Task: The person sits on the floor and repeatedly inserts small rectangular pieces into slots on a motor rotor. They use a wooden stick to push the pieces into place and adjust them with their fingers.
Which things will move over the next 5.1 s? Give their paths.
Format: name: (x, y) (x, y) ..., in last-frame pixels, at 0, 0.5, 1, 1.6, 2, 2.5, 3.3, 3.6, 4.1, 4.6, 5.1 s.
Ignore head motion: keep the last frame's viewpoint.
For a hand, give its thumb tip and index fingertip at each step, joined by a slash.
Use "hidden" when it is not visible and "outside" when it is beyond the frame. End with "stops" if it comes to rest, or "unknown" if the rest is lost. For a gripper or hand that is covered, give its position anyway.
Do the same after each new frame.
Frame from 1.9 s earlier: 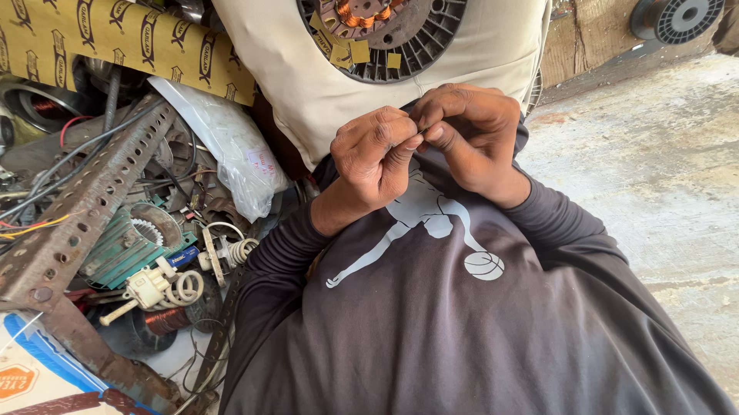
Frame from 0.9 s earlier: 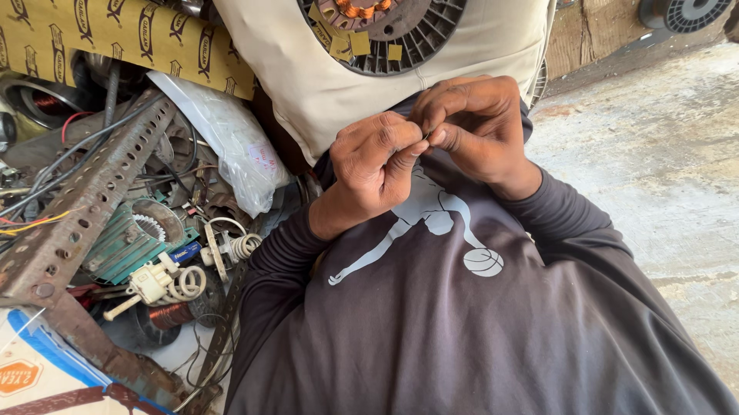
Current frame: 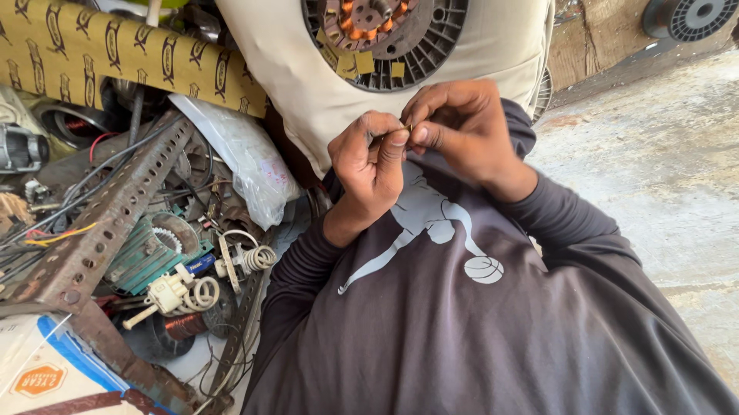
motor rotor with copper windings and shaft: (369, 17) (369, 17) (369, 17) (369, 17) (369, 17) (369, 17) (376, 1) outside outside outside (360, 15)
small yellow insulation paper piece: (409, 128) (410, 119) (402, 130) (410, 139) (407, 154) (380, 134) hidden hidden hidden hidden hidden
left hand: (403, 126)/(395, 134) (399, 116)/(403, 119) (391, 121)/(391, 118) (410, 145)/(398, 150) (403, 160)/(394, 165) (381, 129)/(365, 141) (328, 13)/outside (329, 8)/outside outside (362, 15)/outside (351, 33)/outside
right hand: (417, 131)/(414, 125) (422, 119)/(415, 111) (411, 133)/(412, 119) (425, 130)/(429, 134) (419, 150)/(425, 153) (381, 142)/(380, 124) (386, 23)/(402, 10) (383, 11)/(398, 5) (379, 0)/outside (381, 6)/outside (387, 38)/outside

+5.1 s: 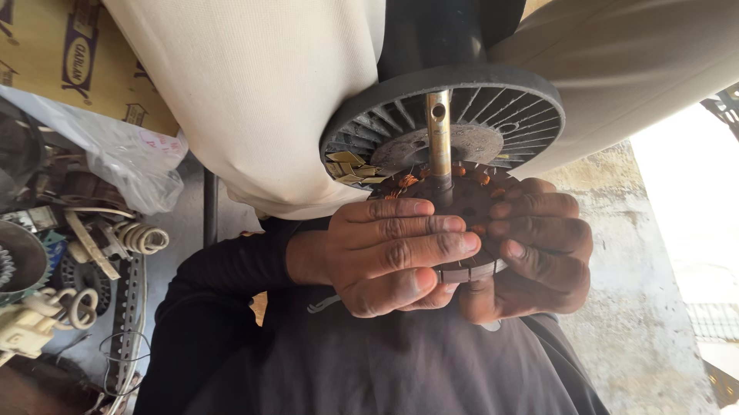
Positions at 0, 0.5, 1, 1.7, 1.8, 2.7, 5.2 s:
left hand: (446, 273)/(435, 267) (445, 271)/(445, 261) (457, 272)/(435, 260) (454, 276)/(418, 248) (455, 275)/(417, 251) (460, 267)/(439, 228) (410, 264)/(407, 214)
right hand: (469, 256)/(510, 249) (470, 269)/(510, 246) (478, 266)/(514, 243) (477, 250)/(521, 236) (473, 254)/(519, 232) (491, 254)/(529, 228) unknown

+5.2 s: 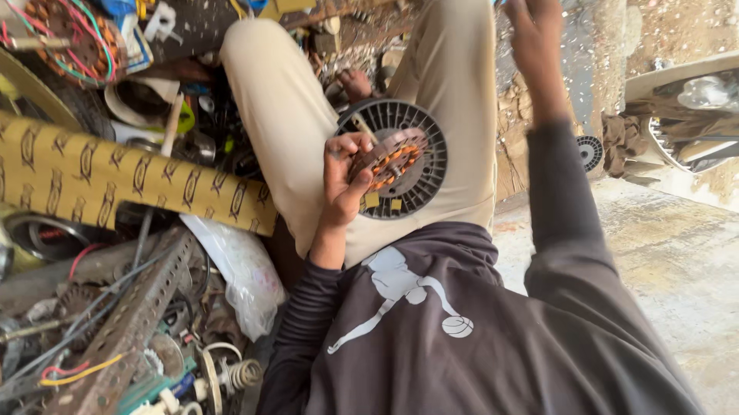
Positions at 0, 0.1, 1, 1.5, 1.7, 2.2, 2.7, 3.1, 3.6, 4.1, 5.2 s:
motor rotor with copper windings and shaft: (388, 159) (391, 152) (387, 154) (396, 161) (395, 156) (395, 153) (397, 152) (397, 148) (395, 146) (390, 147) (381, 152)
wooden stick tool: hidden (523, 42) (437, 192) (434, 200) (417, 206) (466, 186) (456, 181) (414, 204) (418, 200) (454, 179) hidden
left hand: (369, 172)/(356, 147) (370, 169)/(357, 142) (367, 165)/(350, 139) (376, 165)/(353, 136) (375, 159)/(356, 133) (373, 157)/(352, 140) (371, 158)/(351, 142) (375, 154)/(356, 137) (372, 151)/(353, 135) (365, 158)/(343, 146) (382, 189)/(351, 161)

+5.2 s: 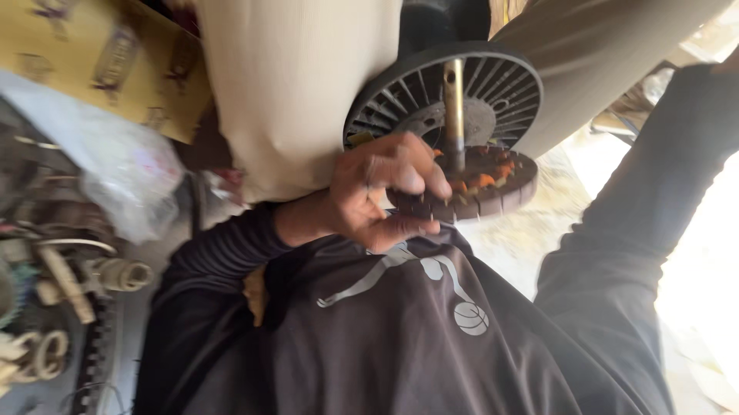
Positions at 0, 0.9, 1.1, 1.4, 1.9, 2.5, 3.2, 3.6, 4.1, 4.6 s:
small yellow insulation paper piece: hidden hidden hidden hidden hidden hidden hidden hidden (427, 257) (445, 257)
left hand: (434, 228)/(413, 181) (442, 224)/(438, 171) (446, 228)/(440, 165) (446, 227)/(439, 149) (443, 207)/(435, 146) (458, 193)/(446, 158) (371, 261)/(360, 261) (386, 223)/(379, 219) (416, 263)/(421, 264) (458, 275)/(445, 264)
right hand: (710, 174)/(725, 165) (532, 182)/(522, 172) (549, 190)/(529, 163) (558, 207)/(537, 163) (477, 220)/(496, 216) (550, 204)/(521, 167) (408, 216)/(410, 223) (446, 215)/(448, 211) (451, 244)/(452, 234) (453, 250)/(455, 244)

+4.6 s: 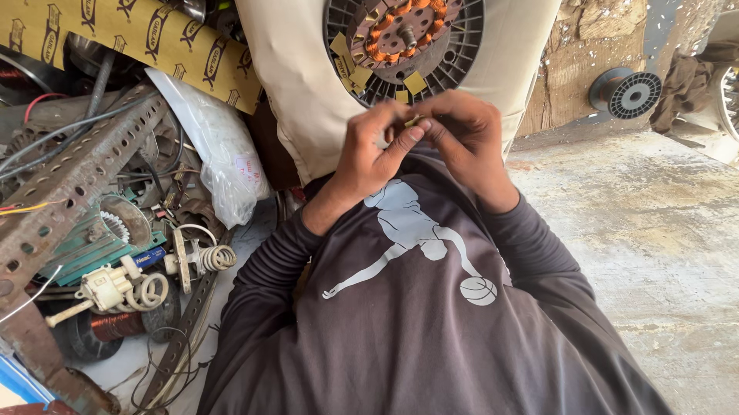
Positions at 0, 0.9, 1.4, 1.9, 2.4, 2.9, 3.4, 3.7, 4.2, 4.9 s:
small yellow insulation paper piece: (411, 121) (429, 135) (432, 138) (429, 134) (430, 126) (430, 123) (427, 119) (422, 115) (425, 126) (441, 142)
left hand: (420, 127)/(409, 123) (430, 130)/(423, 135) (433, 136)/(426, 135) (432, 133)/(424, 138) (430, 121)/(422, 123) (435, 119)/(427, 122) (425, 117)/(418, 125) (417, 110)/(411, 117) (428, 125)/(415, 124) (447, 148)/(437, 147)
right hand: (423, 122)/(422, 114) (441, 133)/(432, 133) (438, 136)/(432, 139) (436, 130)/(429, 136) (434, 126)/(428, 132) (436, 129)/(431, 129) (431, 114)/(432, 119) (418, 127)/(424, 120) (429, 127)/(432, 121) (441, 138)/(436, 136)

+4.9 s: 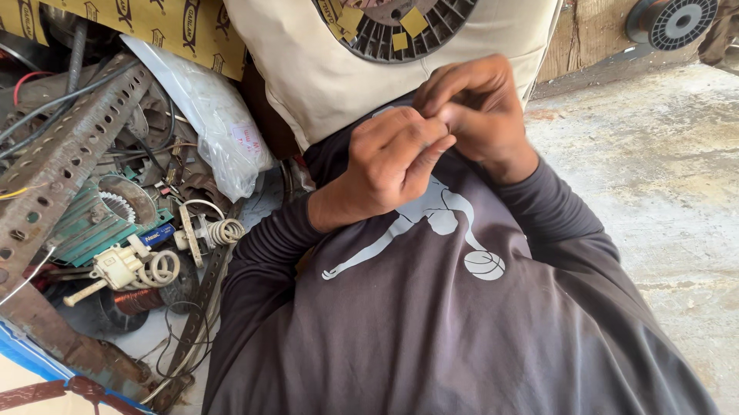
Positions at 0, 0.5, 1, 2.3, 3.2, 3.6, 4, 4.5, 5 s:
small yellow insulation paper piece: (440, 120) (431, 127) (430, 125) (422, 98) (427, 116) (422, 105) (417, 118) (409, 125) (403, 118)
left hand: (447, 129)/(434, 127) (428, 119)/(420, 122) (430, 122)/(420, 118) (420, 92)/(410, 94) (427, 124)/(410, 89) (410, 107)/(405, 99) (413, 122)/(408, 120) (406, 140)/(392, 144) (402, 118)/(394, 124)
right hand: (441, 114)/(436, 112) (440, 130)/(439, 125) (438, 127)/(435, 118) (424, 99)/(421, 101) (438, 116)/(422, 103) (433, 104)/(437, 100) (432, 114)/(436, 118) (430, 121)/(433, 120) (417, 123)/(407, 120)

